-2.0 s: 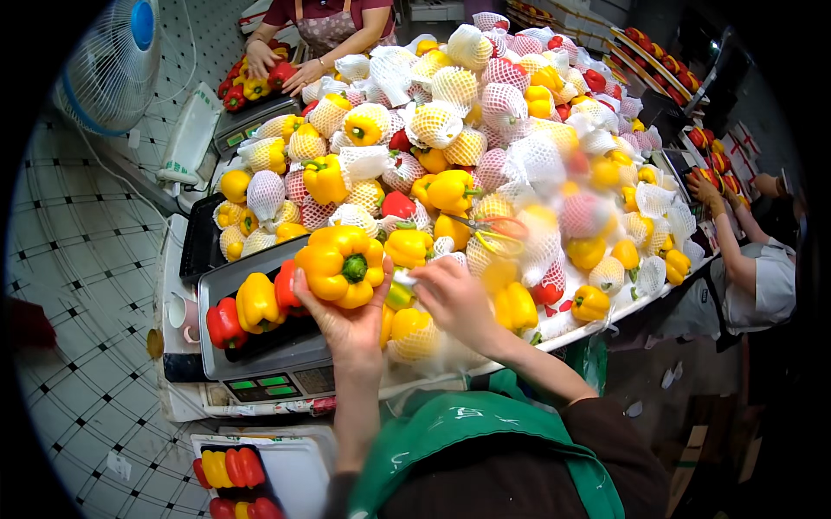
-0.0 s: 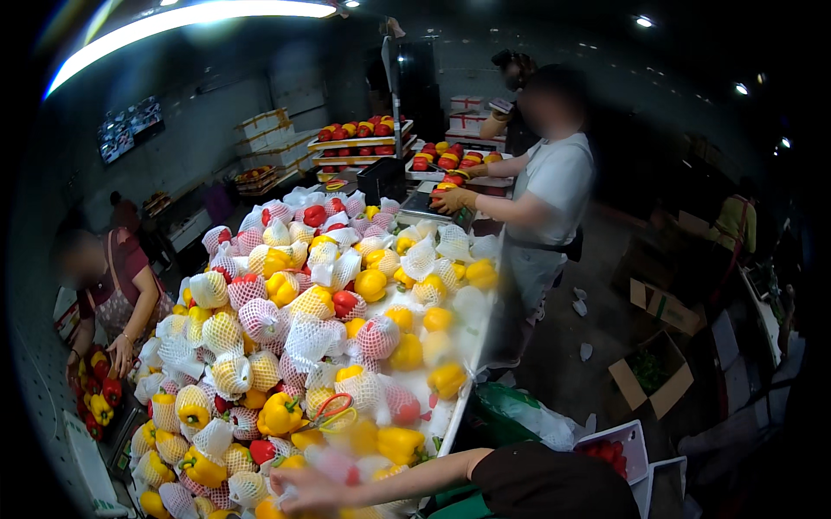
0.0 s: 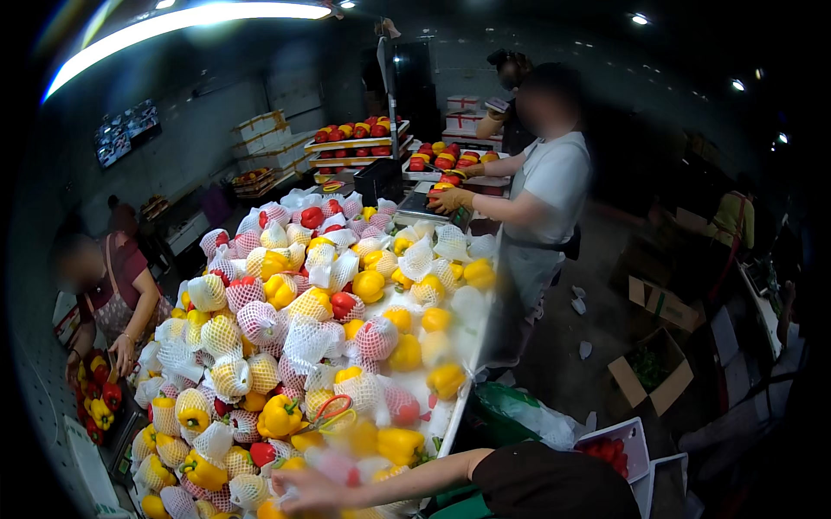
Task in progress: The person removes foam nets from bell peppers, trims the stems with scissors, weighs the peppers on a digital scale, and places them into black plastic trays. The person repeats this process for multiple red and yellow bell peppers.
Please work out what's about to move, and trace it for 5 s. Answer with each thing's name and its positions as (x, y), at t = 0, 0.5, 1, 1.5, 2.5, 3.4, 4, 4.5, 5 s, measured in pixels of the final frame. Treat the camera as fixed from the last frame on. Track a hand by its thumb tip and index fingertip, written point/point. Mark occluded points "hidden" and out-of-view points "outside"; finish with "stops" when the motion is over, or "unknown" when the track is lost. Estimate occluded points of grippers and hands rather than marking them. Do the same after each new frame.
large yellow bell pepper: (271, 510) outside outside outside outside (287, 509) (294, 508) (289, 517) (295, 516)
white foam net: hidden (295, 501) (284, 488) (300, 495) (311, 496) (333, 463) (294, 475) (328, 513) (308, 500)
left hand: outside/(269, 512) outside/(270, 512) outside/(270, 509) outside/(271, 513) outside/(267, 512) (278, 513)/(277, 491) outside/(273, 497) outside/(270, 512) outside/(277, 501)
right hand: (285, 507)/(286, 491) (289, 512)/(288, 498) (299, 497)/(283, 493) (317, 507)/(300, 505) (308, 489)/(292, 483) outside/(292, 512) (303, 485)/(293, 470) (324, 508)/(315, 502) (313, 492)/(301, 480)

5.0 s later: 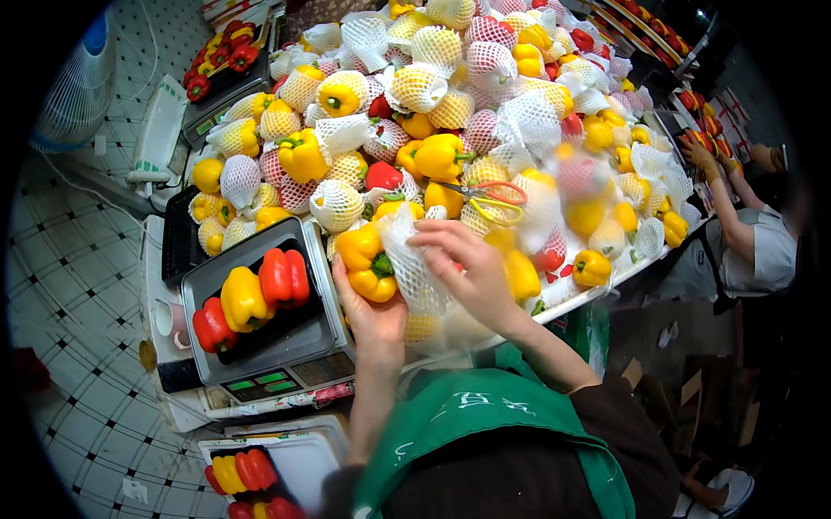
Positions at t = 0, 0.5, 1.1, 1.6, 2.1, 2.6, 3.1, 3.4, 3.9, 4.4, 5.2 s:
large yellow bell pepper: (367, 262) (388, 267) (396, 270) (375, 262) (391, 263) (388, 265) (362, 260) (375, 269) (398, 256) (395, 270) (401, 325)
white foam net: (410, 259) (433, 250) (441, 256) (396, 289) (400, 293) (412, 237) (429, 280) (408, 264) (435, 233) (435, 238) (401, 296)
left hand: (334, 257)/(362, 234) (352, 262)/(375, 244) (364, 260)/(389, 245) (368, 272)/(381, 261) (384, 270)/(403, 261) (363, 263)/(366, 252) (322, 257)/(347, 239) (359, 267)/(372, 248) (365, 271)/(361, 251) (420, 287)/(353, 246) (434, 330)/(382, 270)
right hand: (427, 255)/(424, 233) (426, 239)/(438, 228) (432, 249)/(427, 226) (418, 298)/(403, 279) (421, 301)/(407, 282) (421, 246)/(417, 223) (442, 283)/(432, 264) (404, 246)/(402, 222) (425, 205)/(403, 198) (431, 223)/(421, 209) (421, 261)/(403, 249)

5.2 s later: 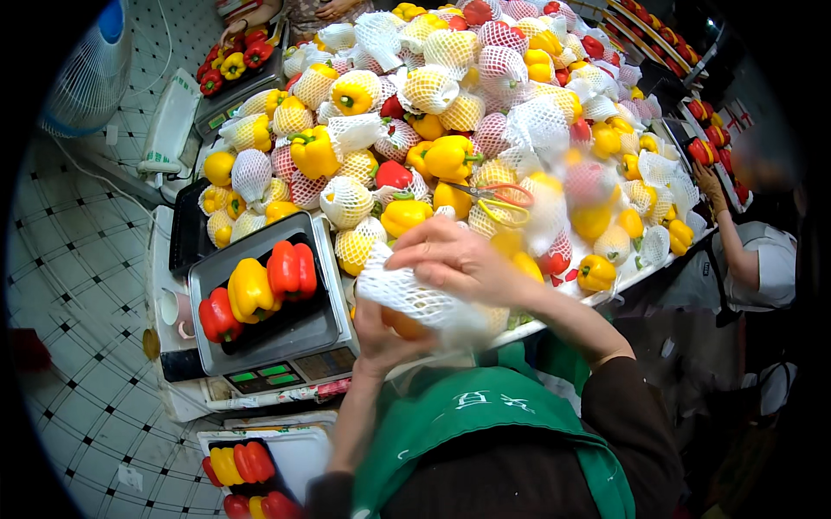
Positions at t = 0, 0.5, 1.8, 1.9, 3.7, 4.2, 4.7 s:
large yellow bell pepper: (405, 320) (387, 262) (375, 270) (375, 270) (403, 276) (442, 269) (434, 287)
white foam net: (406, 291) (457, 220) (430, 272) (431, 273) (433, 243) (459, 225) hidden
left hand: (437, 326)/(388, 266) (342, 263)/(380, 249) (355, 276)/(377, 255) (353, 274)/(375, 254) (372, 276)/(398, 257) (441, 281)/(398, 252) (391, 311)/(377, 286)
right hand: (427, 257)/(409, 244) (459, 201)/(445, 206) (423, 291)/(416, 238) (424, 292)/(418, 237) (422, 220)/(411, 235) (456, 250)/(460, 214) (442, 331)/(408, 253)

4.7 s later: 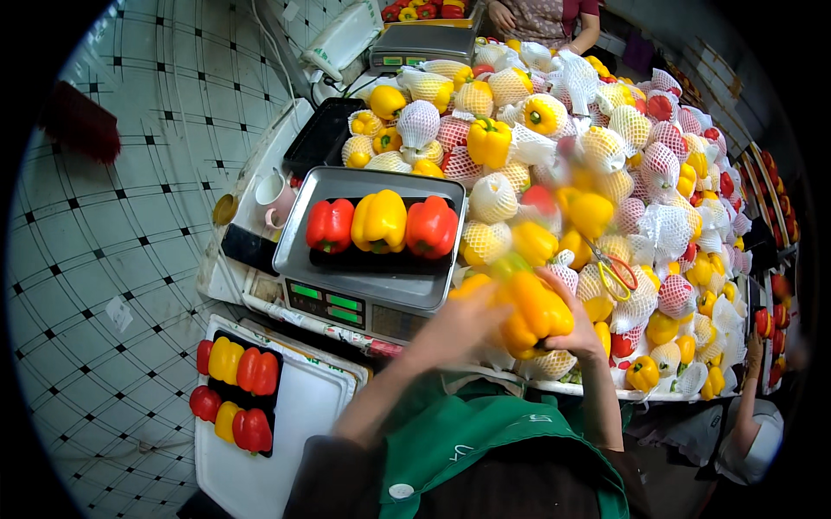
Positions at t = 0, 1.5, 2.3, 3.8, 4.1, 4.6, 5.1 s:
large yellow bell pepper: (532, 311) (471, 210) (371, 228) (371, 228) (363, 228) (365, 238) (374, 288)
smaller yellow bell pepper: (379, 222) (379, 222) (529, 245) (491, 175) stops
black plastic tray with red peppers: (378, 256) (378, 256) (378, 256) (374, 252) (367, 251) (366, 222) (357, 244)
left hand: (509, 310)/(497, 284) (471, 252)/(424, 166) (466, 323)/(471, 296) (301, 219)/(303, 219) (324, 225)/(302, 220) (344, 259)/(293, 237) (368, 342)/(258, 330)
right hand: (542, 348)/(538, 271) (504, 253)/(491, 212) (536, 261)/(557, 211) (446, 231)/(453, 214) (428, 227)/(445, 206) (417, 264)/(443, 207) (443, 306)/(471, 234)

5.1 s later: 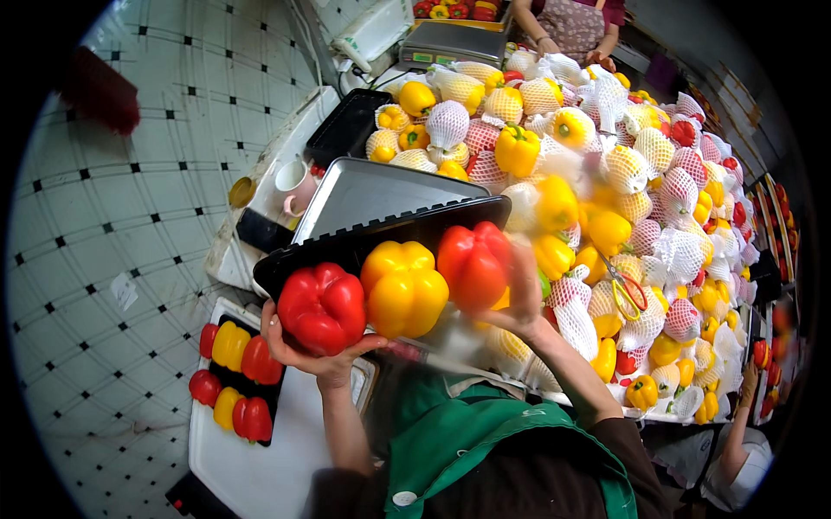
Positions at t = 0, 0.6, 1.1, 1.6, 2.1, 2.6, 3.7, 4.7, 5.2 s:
large yellow bell pepper: (404, 288) (386, 406) (340, 460) (255, 496) (225, 459) (221, 450) stops
black plastic tray with red peppers: (387, 241) (350, 348) (328, 422) (267, 485) (240, 454) (229, 451) stops
red and yellow scissors: (622, 289) (622, 289) (622, 289) (622, 289) hidden hidden (648, 308) (594, 296) (591, 305)
left hand: (388, 341)/(276, 321) (388, 440)/(276, 451) (321, 468)/(292, 466) (246, 503)/(239, 497) (202, 428)/(204, 422) (176, 423)/(170, 416) (450, 208)/(454, 196) (345, 139)/(343, 140) (345, 140)/(344, 141)
right hand: (463, 310)/(501, 242) (449, 375)/(465, 306) (403, 437)/(381, 375) (306, 481)/(292, 451) (285, 476)/(280, 463) (307, 466)/(303, 466) (637, 313)/(643, 307) (587, 310)/(597, 300) (588, 316)/(597, 302)

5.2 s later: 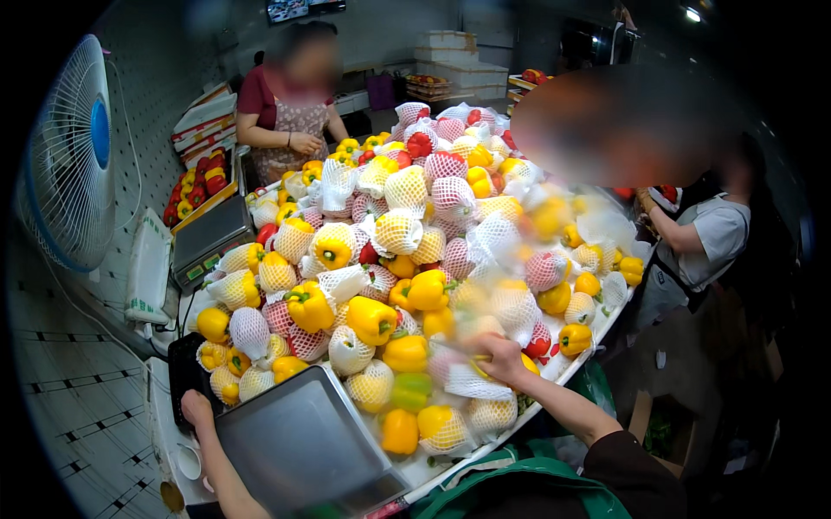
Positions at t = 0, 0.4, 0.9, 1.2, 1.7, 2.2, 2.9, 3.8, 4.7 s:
red and yellow scissors: (467, 352) (480, 342) (471, 339) (477, 354) (479, 351) (534, 339) (550, 301) (579, 283) (534, 369)
empty black plastic tray: (188, 372) (189, 371) (190, 369) (190, 368) (259, 413) (291, 435) stops
yellow bell pepper with long stem: hidden hidden hidden hidden hidden hidden (474, 186) (437, 235) (433, 378)
white foam net sleeve: hidden hidden hidden hidden hidden hidden (470, 185) (447, 218) (497, 307)
left hand: (198, 397)/(198, 398) (202, 393)/(196, 398) (203, 383)/(195, 389) (198, 381)/(191, 380) (294, 432)/(290, 434) (383, 377)/(371, 359) (467, 199)/(468, 174) (457, 247)/(416, 228) (425, 406)/(419, 377)
right hand: (475, 358)/(470, 345) (466, 360)/(469, 348) (468, 360)/(474, 348) (488, 357)/(487, 350) (478, 339)/(484, 333) (509, 358)/(502, 331) (517, 350)/(514, 342) (536, 325)/(530, 310) (497, 400)/(488, 374)

